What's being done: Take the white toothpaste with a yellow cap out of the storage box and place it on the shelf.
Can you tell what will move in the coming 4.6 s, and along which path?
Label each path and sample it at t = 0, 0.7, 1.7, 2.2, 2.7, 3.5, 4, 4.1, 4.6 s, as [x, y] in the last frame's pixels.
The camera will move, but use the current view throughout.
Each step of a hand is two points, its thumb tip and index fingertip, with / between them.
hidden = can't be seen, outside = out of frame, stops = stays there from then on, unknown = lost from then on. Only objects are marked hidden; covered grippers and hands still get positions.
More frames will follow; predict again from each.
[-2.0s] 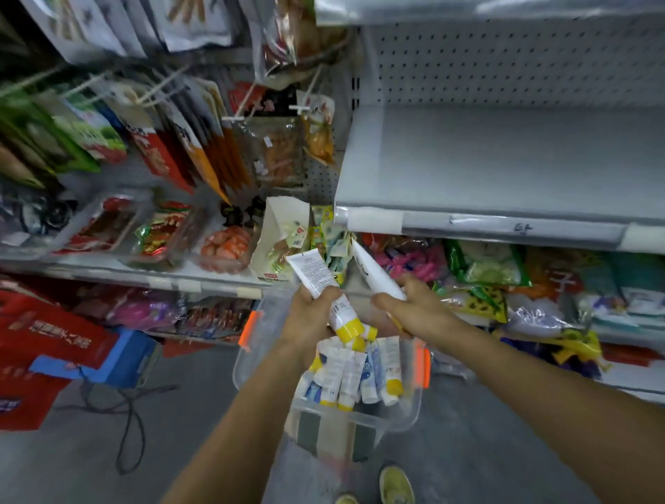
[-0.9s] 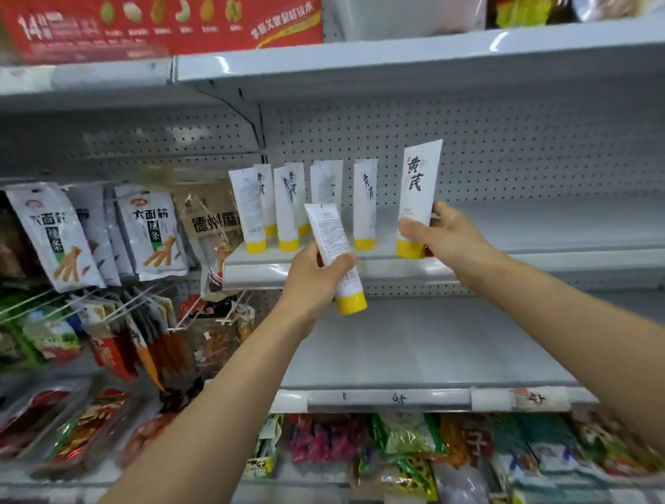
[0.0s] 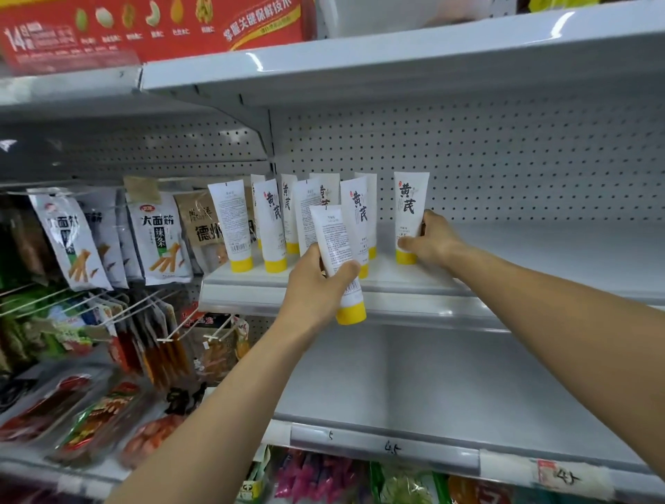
white toothpaste tube with yellow cap: [339, 264] [342, 250] [401, 229] stops
white toothpaste tube with yellow cap: outside outside outside outside outside outside outside outside [226, 477]
white toothpaste tube with yellow cap: hidden hidden hidden hidden hidden outside outside outside [190, 495]
left hand: [353, 261]/[347, 242] [356, 251]/[349, 229] [344, 291]/[342, 276] [334, 297]/[330, 274] [235, 416]/[238, 394] outside outside outside [191, 486]/[203, 503]
right hand: [399, 242]/[409, 223] [343, 295]/[351, 255] [383, 256]/[399, 229] [395, 260]/[412, 243] [267, 405]/[271, 384] outside outside outside [234, 480]/[243, 480]

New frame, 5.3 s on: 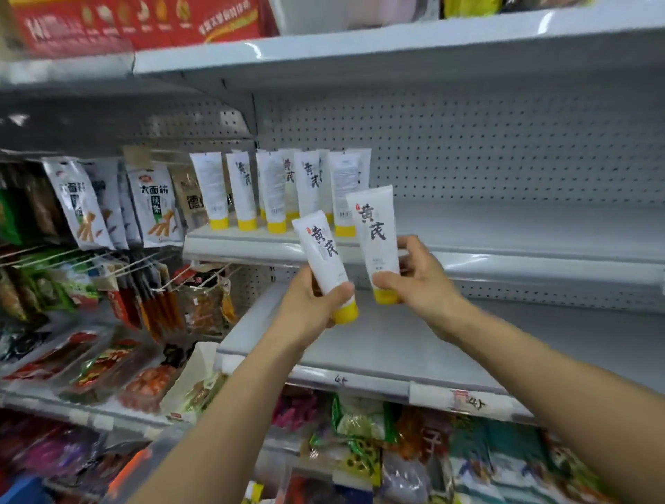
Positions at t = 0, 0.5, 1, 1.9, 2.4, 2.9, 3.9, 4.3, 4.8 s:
white toothpaste tube with yellow cap: [378, 244] [405, 174] [393, 185] [406, 176] stops
white toothpaste tube with yellow cap: [326, 266] [338, 213] [336, 208] [357, 199] [391, 195] [391, 196] hidden hidden hidden
white toothpaste tube with yellow cap: hidden hidden hidden hidden hidden hidden [187, 457] [193, 474] [180, 486]
left hand: [350, 280]/[338, 265] [358, 223]/[345, 204] [353, 218]/[343, 201] [370, 202]/[366, 199] [350, 229]/[346, 209] [348, 242]/[341, 220] [186, 470]/[176, 477] [215, 471]/[218, 466] [194, 489]/[187, 485]
right hand: [373, 275]/[380, 248] [393, 204]/[407, 181] [385, 209]/[397, 190] [356, 227]/[362, 214] [379, 218]/[389, 201] [388, 225]/[396, 214] [223, 466]/[227, 463] outside/[250, 493] [236, 503]/[243, 481]

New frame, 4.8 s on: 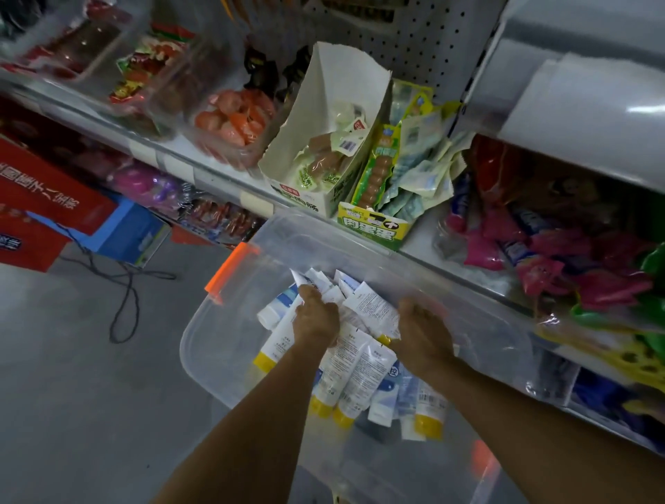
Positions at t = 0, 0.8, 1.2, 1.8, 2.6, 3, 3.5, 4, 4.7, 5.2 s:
white toothpaste tube with yellow cap: [309, 293] outside hidden hidden hidden hidden hidden hidden hidden hidden

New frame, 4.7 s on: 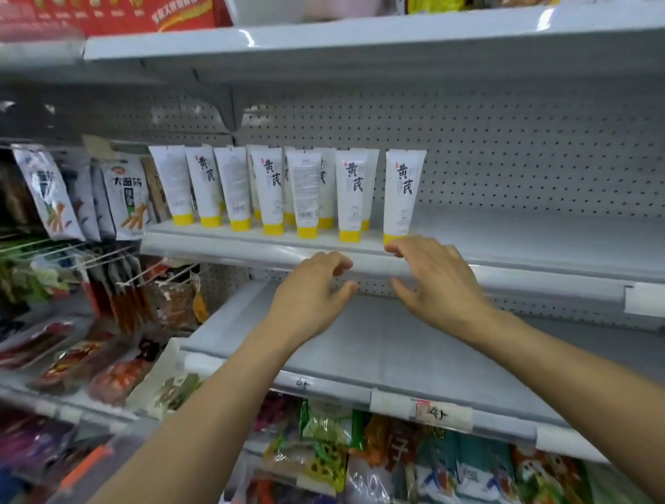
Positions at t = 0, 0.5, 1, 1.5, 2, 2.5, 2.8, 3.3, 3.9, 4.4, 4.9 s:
white toothpaste tube with yellow cap: hidden hidden [158, 477] [181, 493] [169, 475] [231, 440] [338, 389] [492, 242] [453, 197] [451, 194] [484, 174]
white toothpaste tube with yellow cap: hidden hidden [94, 490] outside [118, 495] [184, 463] [279, 404] [402, 265] [383, 215] [381, 213] [428, 211]
left hand: [354, 280]/[351, 261] [206, 416]/[204, 403] [112, 492]/[108, 490] outside [132, 496]/outside [188, 458]/[191, 462] [300, 414]/[287, 393] [413, 284]/[392, 256] [397, 235]/[378, 211] [397, 231]/[378, 209] [445, 239]/[426, 204]
right hand: [392, 280]/[388, 249] [249, 399]/[246, 380] [171, 486]/[178, 481] outside/[200, 503] [172, 479]/[177, 491] [233, 455]/[238, 465] [333, 431]/[329, 394] [462, 277]/[459, 255] [436, 227]/[443, 210] [439, 227]/[448, 213] [409, 234]/[409, 223]

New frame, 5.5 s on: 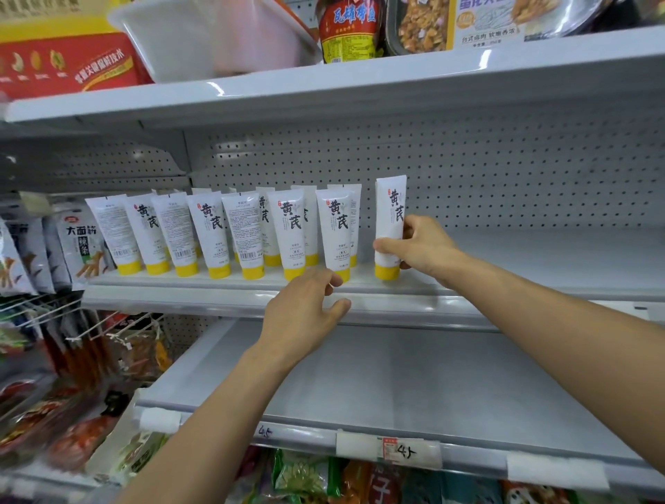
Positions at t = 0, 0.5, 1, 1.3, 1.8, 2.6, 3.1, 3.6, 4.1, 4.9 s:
white toothpaste tube with yellow cap: outside outside outside outside outside outside outside outside [439, 365] [438, 226]
white toothpaste tube with yellow cap: outside outside outside outside outside outside outside outside [375, 390] [372, 282]
left hand: [348, 295]/[341, 278] [343, 295]/[337, 279] [325, 363]/[317, 342] [212, 479]/[206, 464] outside outside outside outside/[283, 500] [390, 362]/[376, 364] [387, 261]/[371, 260]
right hand: [375, 242]/[382, 230] [371, 254]/[381, 240] [366, 340]/[362, 320] [268, 438]/[266, 421] outside outside outside outside [431, 394]/[428, 367] [421, 249]/[434, 227]

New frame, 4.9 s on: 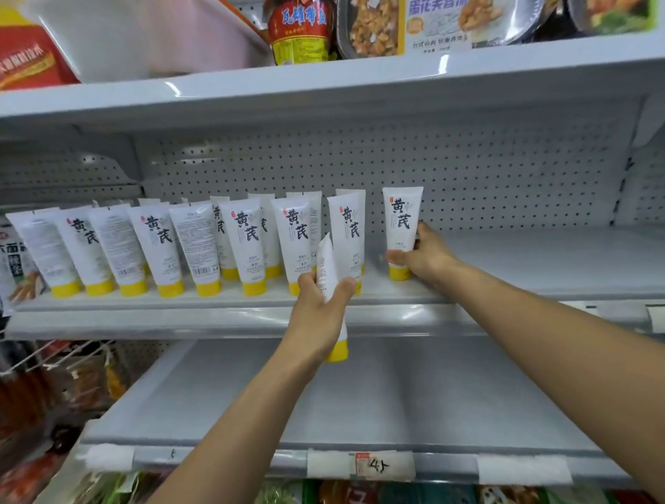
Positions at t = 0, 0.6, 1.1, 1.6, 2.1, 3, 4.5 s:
white toothpaste tube with yellow cap: [331, 296] [331, 299] [356, 300] [415, 230] [404, 238] [394, 256] hidden
left hand: [347, 273]/[332, 271] [346, 274]/[331, 268] [384, 270]/[353, 269] [348, 302]/[338, 292] [343, 305]/[336, 299] outside outside
right hand: [384, 257]/[397, 233] [401, 247]/[412, 233] [352, 337]/[348, 326] [408, 260]/[402, 248] [401, 268]/[397, 256] [280, 483]/[272, 454] outside

